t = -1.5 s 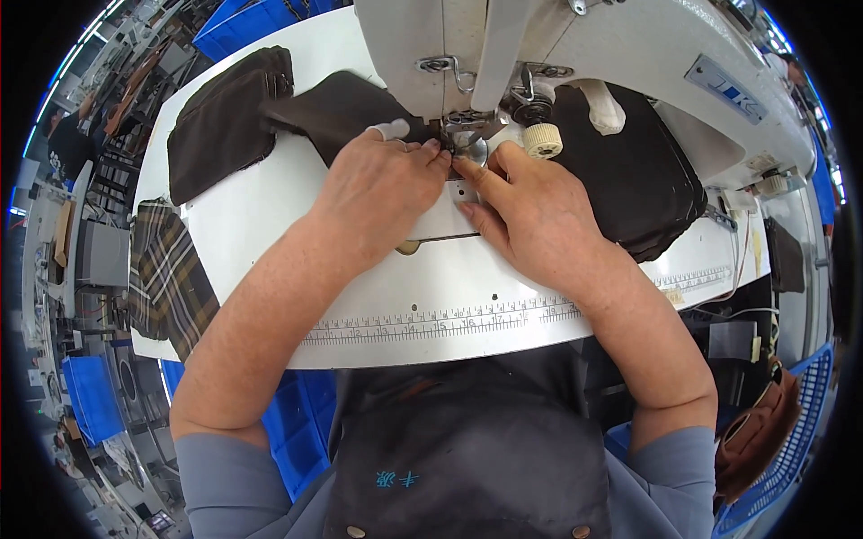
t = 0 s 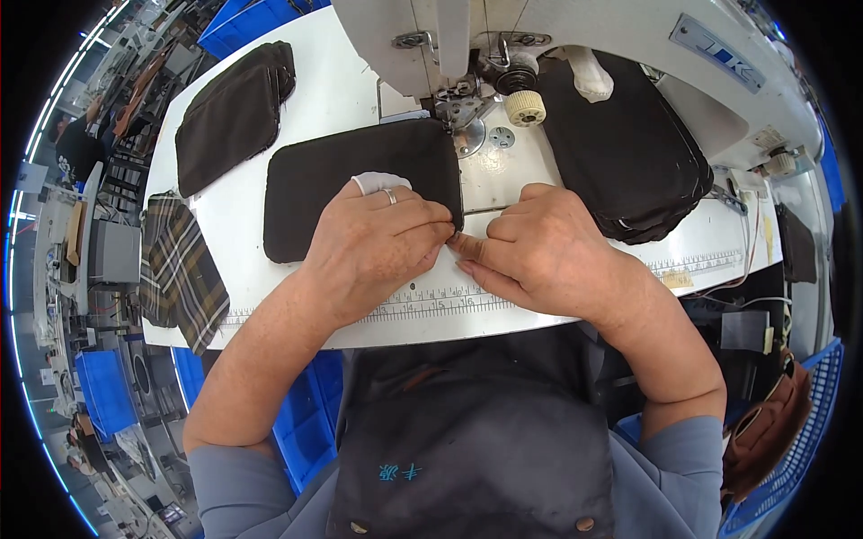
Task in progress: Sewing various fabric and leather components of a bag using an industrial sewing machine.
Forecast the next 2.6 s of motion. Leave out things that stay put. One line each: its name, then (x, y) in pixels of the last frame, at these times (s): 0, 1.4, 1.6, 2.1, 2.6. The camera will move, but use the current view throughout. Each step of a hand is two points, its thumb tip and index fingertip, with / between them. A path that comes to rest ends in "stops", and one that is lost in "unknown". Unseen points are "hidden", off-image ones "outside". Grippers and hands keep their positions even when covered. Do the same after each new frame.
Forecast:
dark brown fabric panel: (361, 182) (358, 177) (358, 168) (349, 128) (331, 141)
left hand: (425, 246)/(441, 233) (379, 244)/(444, 225) (383, 237)/(449, 218) (381, 176)/(444, 157) (362, 142)/(409, 116)
right hand: (469, 266)/(474, 249) (478, 233)/(473, 224) (479, 222)/(478, 216) (474, 186)/(468, 163) (462, 175)/(474, 174)

